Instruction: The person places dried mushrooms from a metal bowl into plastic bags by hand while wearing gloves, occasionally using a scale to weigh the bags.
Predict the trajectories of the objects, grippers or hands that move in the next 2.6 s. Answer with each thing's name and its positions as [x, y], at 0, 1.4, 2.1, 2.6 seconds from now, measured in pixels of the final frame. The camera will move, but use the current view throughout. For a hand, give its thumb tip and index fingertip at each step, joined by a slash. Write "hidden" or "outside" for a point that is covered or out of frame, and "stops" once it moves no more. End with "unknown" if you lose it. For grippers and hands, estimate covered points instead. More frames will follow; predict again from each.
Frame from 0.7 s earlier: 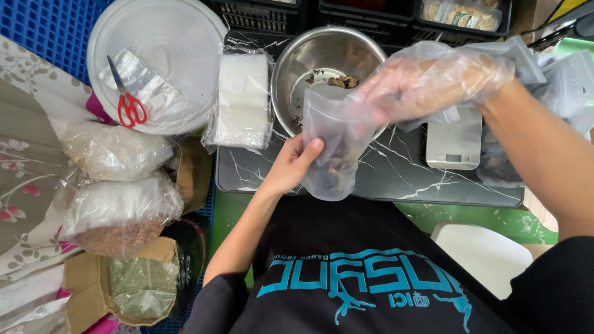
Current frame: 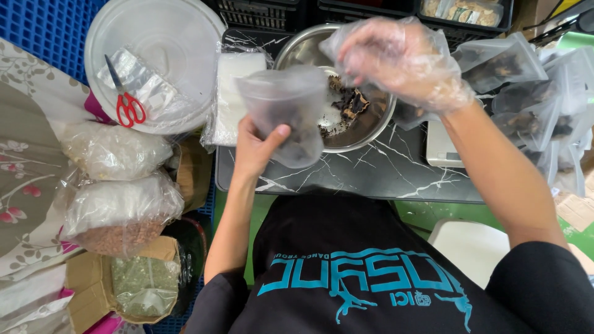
translucent zip pouch with dried mushrooms: [289, 115] [315, 166] [323, 166] [326, 163]
dried mushroom pieces: [353, 102] [353, 102] [333, 116] hidden
left hand: [289, 129]/[284, 115] [275, 134]/[330, 141] [297, 126]/[340, 137] [318, 142]/[336, 144]
right hand: [344, 68]/[335, 64] [343, 70]/[349, 59] [331, 121]/[316, 119] [327, 127]/[332, 126]

